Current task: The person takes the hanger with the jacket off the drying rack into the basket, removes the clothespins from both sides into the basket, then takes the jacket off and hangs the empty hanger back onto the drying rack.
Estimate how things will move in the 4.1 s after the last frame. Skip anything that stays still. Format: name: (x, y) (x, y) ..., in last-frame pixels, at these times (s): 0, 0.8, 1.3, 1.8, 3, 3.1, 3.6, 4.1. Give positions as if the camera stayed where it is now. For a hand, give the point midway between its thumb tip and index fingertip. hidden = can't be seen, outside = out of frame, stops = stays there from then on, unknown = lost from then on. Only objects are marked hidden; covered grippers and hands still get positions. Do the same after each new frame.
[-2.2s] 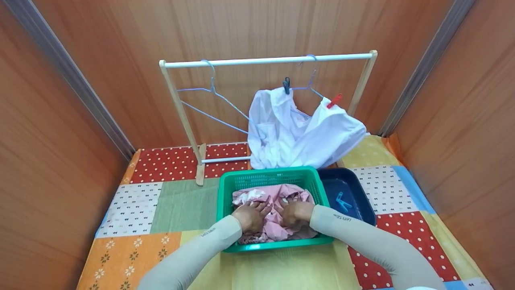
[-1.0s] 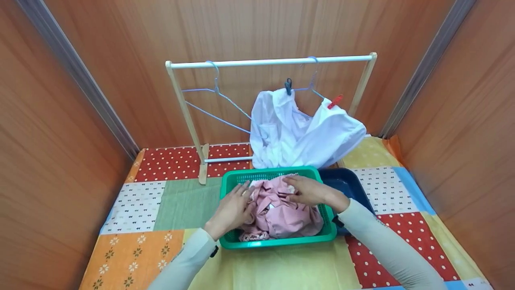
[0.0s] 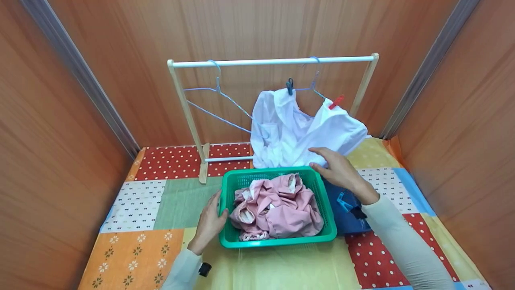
black clothespin: (290, 86) (290, 86) (290, 86) (290, 86) (289, 83) (289, 82) (293, 76) (293, 82)
right hand: (306, 158) (334, 130) (343, 118) (337, 115) (336, 116) (337, 115) (341, 114) (342, 120)

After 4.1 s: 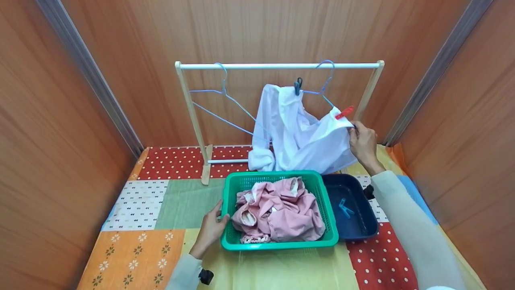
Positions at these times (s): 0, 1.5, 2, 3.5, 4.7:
white jacket: (303, 136) (292, 152) (290, 155) (288, 158) (275, 157)
light blue wire hanger: (321, 93) (301, 131) (295, 138) (281, 153) (274, 152)
red clothespin: (344, 113) (327, 143) (322, 148) (309, 159) (307, 160)
black clothespin: (298, 86) (279, 125) (274, 134) (261, 150) (249, 150)
right hand: (346, 125) (330, 153) (326, 159) (316, 168) (312, 167)

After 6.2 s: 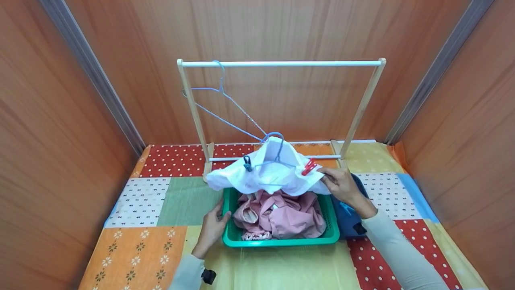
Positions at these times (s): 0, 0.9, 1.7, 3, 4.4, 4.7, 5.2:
light blue wire hanger: (276, 162) (275, 176) (276, 181) stops
red clothespin: (309, 168) (304, 179) (303, 185) (303, 187) (303, 188) (304, 188) (307, 184)
black clothespin: (247, 164) (248, 183) (249, 186) stops
left hand: (223, 205) (224, 210) (207, 209) (234, 196) stops
right hand: (314, 175) (310, 187) (308, 192) (307, 193) (299, 184) (300, 186) (308, 183)

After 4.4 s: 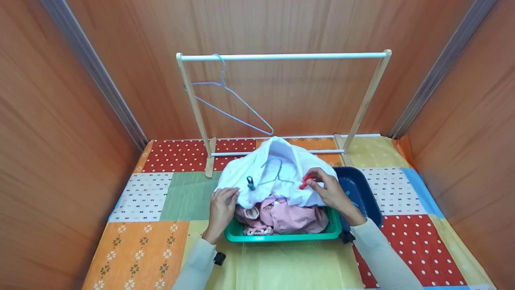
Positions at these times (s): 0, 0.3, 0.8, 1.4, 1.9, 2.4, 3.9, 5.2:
red clothespin: (306, 183) (306, 183) (309, 179) (331, 176) (347, 178) (356, 184) hidden (346, 196)
right hand: (302, 179) (303, 181) (310, 178) (331, 174) (344, 176) (348, 182) (336, 175) (274, 187)

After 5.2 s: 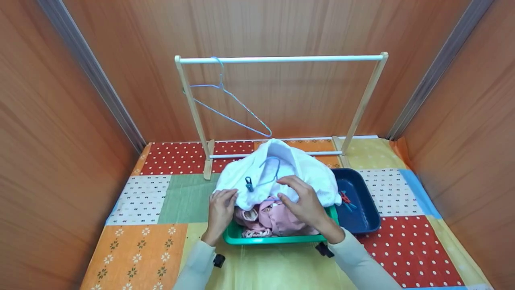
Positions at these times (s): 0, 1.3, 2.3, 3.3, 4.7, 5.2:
black clothespin: (249, 184) (249, 184) (249, 187) (252, 187) (306, 182) (330, 180)
right hand: (273, 189) (241, 184) (239, 187) (246, 188) (297, 181) (324, 178)

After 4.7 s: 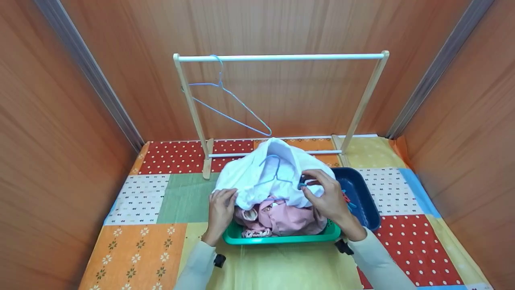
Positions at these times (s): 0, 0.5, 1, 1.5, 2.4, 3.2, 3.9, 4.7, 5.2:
black clothespin: (307, 182) (331, 179) (348, 182) (358, 190) (358, 199) (359, 199) hidden hidden hidden
right hand: (298, 181) (325, 178) (339, 177) (349, 184) (350, 195) (349, 191) (339, 184) (320, 178) (305, 178)

